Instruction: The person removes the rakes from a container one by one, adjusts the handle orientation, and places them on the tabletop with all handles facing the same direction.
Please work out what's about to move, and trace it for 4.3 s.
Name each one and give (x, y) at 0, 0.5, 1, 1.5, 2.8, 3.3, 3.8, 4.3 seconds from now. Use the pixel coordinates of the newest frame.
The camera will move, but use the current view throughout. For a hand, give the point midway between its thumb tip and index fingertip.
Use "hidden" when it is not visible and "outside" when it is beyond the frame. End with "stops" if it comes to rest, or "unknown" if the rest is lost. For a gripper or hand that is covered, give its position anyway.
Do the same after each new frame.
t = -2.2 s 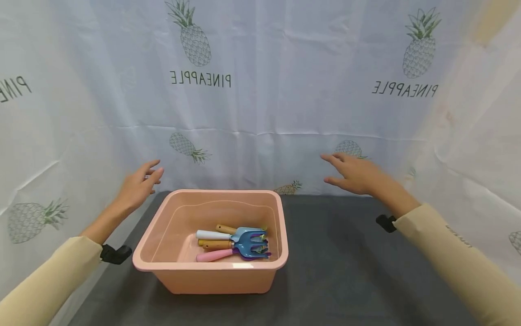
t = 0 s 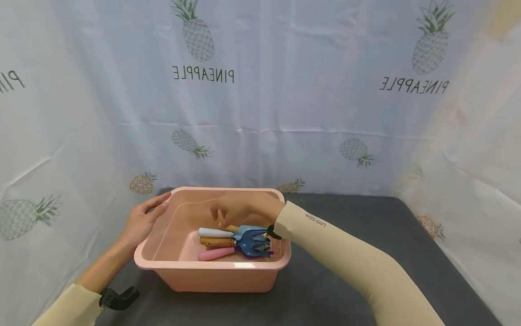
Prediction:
blue hand rake with wooden handle: (238, 243) (238, 243) (238, 243) (238, 243) (237, 241) (234, 236) (234, 233) (230, 225)
right hand: (216, 229) (217, 239) (215, 239) (216, 244) (219, 243) (218, 239) (214, 236) (209, 229)

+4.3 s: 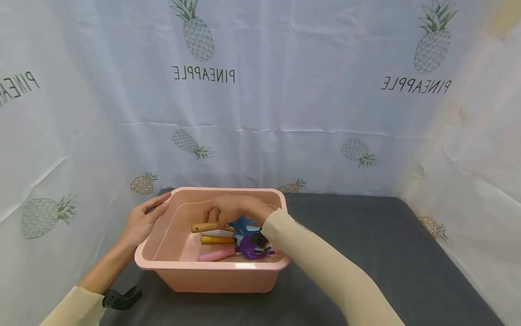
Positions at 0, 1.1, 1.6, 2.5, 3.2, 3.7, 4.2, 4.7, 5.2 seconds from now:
blue hand rake with wooden handle: (230, 225) (261, 200) (300, 194) (330, 204) (327, 220) stops
right hand: (209, 229) (242, 200) (281, 194) (313, 201) (312, 220) stops

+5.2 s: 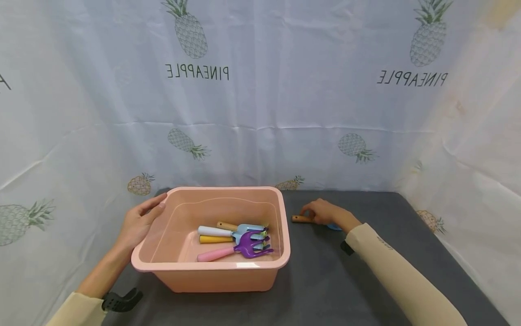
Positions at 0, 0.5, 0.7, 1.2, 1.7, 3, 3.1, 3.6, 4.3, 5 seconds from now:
right hand: (308, 220) (308, 219) (308, 220) (311, 208) (307, 186) (211, 207) (208, 210) (208, 221) (207, 230) (214, 234)

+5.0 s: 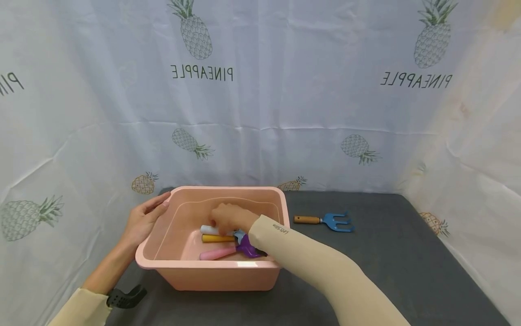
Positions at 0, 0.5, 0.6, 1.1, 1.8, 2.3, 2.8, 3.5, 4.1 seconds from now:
light blue hand rake: (236, 233) (235, 234) (235, 233) (234, 230) (231, 227) (230, 222) (228, 216) (236, 200) (276, 190)
right hand: (217, 233) (215, 232) (214, 232) (210, 230) (210, 225) (207, 225) (211, 222) (222, 199) (261, 188)

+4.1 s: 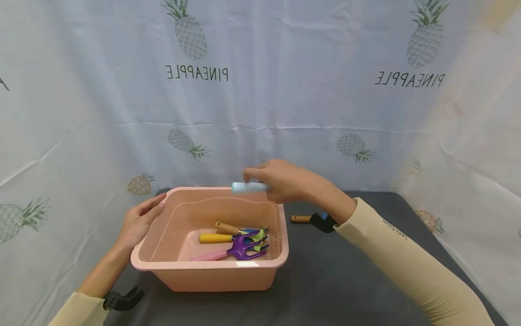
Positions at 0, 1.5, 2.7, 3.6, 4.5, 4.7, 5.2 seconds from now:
light blue hand rake: (273, 189) (333, 220) (327, 243) stops
right hand: (257, 188) (318, 218) (310, 243) (311, 242) (304, 223) (299, 209) (260, 192)

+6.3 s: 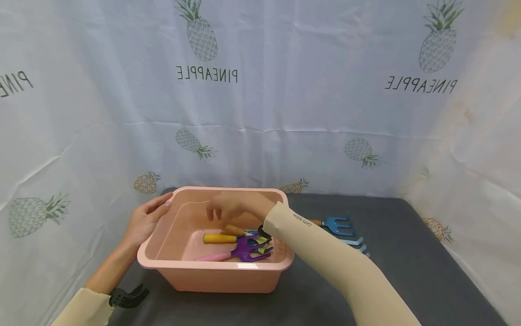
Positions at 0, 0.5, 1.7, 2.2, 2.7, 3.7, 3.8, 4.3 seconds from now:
purple hand rake with pink handle: (234, 253) (234, 253) (236, 251) (238, 245) (230, 239) (245, 196) (252, 195) (308, 209)
right hand: (214, 228) (221, 238) (239, 243) (242, 241) (232, 236) (249, 193) (256, 192) (312, 207)

